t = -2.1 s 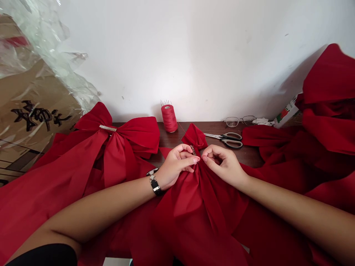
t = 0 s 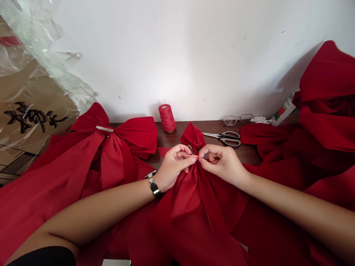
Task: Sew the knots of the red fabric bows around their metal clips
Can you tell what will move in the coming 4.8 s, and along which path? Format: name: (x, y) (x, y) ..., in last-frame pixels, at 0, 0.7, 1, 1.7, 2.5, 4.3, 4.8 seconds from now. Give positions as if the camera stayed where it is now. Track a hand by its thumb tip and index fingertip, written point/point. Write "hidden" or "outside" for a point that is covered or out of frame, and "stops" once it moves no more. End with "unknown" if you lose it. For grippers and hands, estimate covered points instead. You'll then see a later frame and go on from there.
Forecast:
red fabric bow with metal clip: (195, 185) (195, 184) (195, 183) (194, 184) (197, 171) outside outside
red fabric bow with metal clip: (106, 149) (106, 149) (106, 149) (106, 149) (106, 149) (100, 165) (108, 162)
left hand: (199, 158)/(189, 155) (198, 157)/(187, 155) (195, 158)/(188, 152) (200, 159)/(194, 166) unknown
right hand: (201, 160)/(202, 162) (200, 159)/(200, 159) (204, 154)/(202, 156) (202, 157)/(202, 163) (202, 164)/(197, 144) unknown

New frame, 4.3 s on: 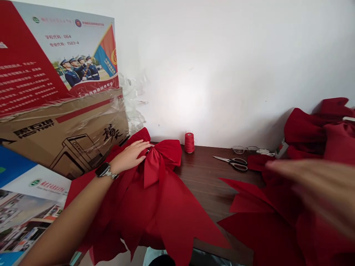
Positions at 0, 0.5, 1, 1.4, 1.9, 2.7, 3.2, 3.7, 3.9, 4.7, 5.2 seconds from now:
red fabric bow with metal clip: (148, 166) (148, 166) (145, 160) (204, 203) (210, 199) (213, 195) (207, 192) (207, 195) (207, 197) (206, 196) (209, 198)
left hand: (146, 154)/(152, 146) (147, 149)/(153, 144) (138, 134)/(147, 129) (214, 172)/(216, 176) (215, 173)/(223, 179) (213, 166)/(206, 156) (212, 170)/(209, 157) (215, 176)/(204, 155) (216, 180)/(209, 159) (213, 175)/(193, 149) (205, 164)/(206, 164)

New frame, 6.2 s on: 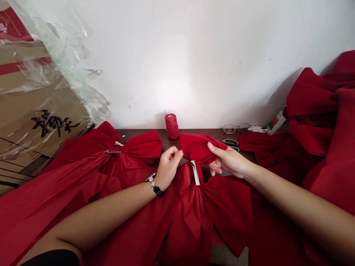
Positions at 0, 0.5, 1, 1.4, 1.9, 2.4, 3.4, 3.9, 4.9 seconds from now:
red fabric bow with metal clip: (197, 194) (197, 193) (195, 198) (201, 197) (199, 193) (196, 194) (197, 190) (197, 190) (190, 190)
left hand: (183, 152)/(178, 161) (190, 155)/(188, 146) (183, 151)/(188, 150) (192, 157)/(194, 155) (189, 152)/(193, 152) (186, 150)/(190, 150) (202, 173)/(200, 150) (202, 170)/(199, 151) (196, 169)/(197, 168)
right hand: (208, 143)/(208, 156) (211, 139)/(203, 156) (202, 176)/(198, 169) (200, 164)/(190, 150) (199, 167)/(190, 167) (192, 176)/(190, 165) (204, 147)/(208, 159) (205, 149)/(205, 160) (200, 158)/(202, 160)

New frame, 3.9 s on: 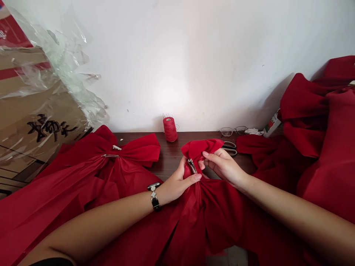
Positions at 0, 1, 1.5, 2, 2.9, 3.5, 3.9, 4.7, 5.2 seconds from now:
red fabric bow with metal clip: (195, 194) (188, 194) (188, 194) (191, 197) (192, 202) (190, 200) (186, 195) stops
left hand: (200, 173)/(197, 154) (195, 172)/(195, 171) (198, 170)/(194, 171) (204, 177)/(204, 171) (205, 184)/(205, 175) (203, 177)/(199, 176) (197, 169)/(194, 171) stops
right hand: (203, 152)/(204, 163) (198, 161)/(201, 163) (200, 163)/(200, 160) (201, 154)/(209, 161) (196, 173)/(200, 171) (197, 159)/(195, 161) (196, 162)/(201, 164) (208, 132)/(210, 135) (173, 128)/(175, 130)

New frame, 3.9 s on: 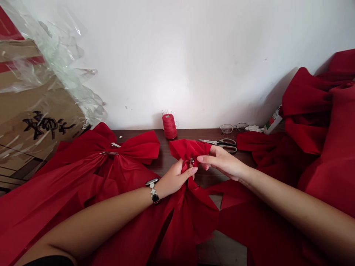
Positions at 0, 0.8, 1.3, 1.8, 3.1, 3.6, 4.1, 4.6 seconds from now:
red fabric bow with metal clip: (185, 192) (185, 191) (185, 190) (184, 190) (185, 190) (183, 184) (182, 186) (191, 195)
spool of red thread: (169, 126) (169, 126) (168, 128) (178, 132) (177, 139) (173, 137) (169, 135) (169, 135)
sewing needle with red thread: hidden hidden hidden hidden hidden hidden (178, 108) (254, 69)
left hand: (197, 166)/(194, 168) (195, 165)/(192, 168) (195, 167)/(192, 169) (193, 166)/(192, 167) (196, 169)/(194, 157) (191, 160)/(188, 155) (192, 165)/(191, 154) (192, 176)/(196, 166)
right hand: (196, 159)/(200, 161) (208, 128)/(210, 132) (173, 125)/(174, 127) (180, 126)/(178, 129) (175, 126)/(179, 129) (169, 124)/(171, 127) (180, 109)/(182, 114) (248, 75)/(252, 79)

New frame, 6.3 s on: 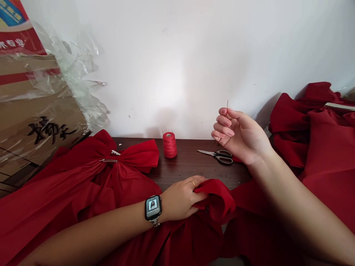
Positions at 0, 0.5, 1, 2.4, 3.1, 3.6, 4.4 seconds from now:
red fabric bow with metal clip: (201, 224) (201, 224) (200, 223) (186, 195) (187, 192) (187, 194) (193, 197)
sewing needle with red thread: (227, 106) (201, 132) (201, 135) hidden hidden hidden hidden
left hand: (204, 205)/(211, 195) (202, 206)/(210, 196) (204, 206)/(211, 196) (196, 174)/(192, 171) (191, 171)/(190, 171) (187, 168)/(193, 166) (191, 166)/(191, 162)
right hand: (224, 111)/(226, 115) (199, 134)/(204, 137) (199, 135)/(210, 136) unknown

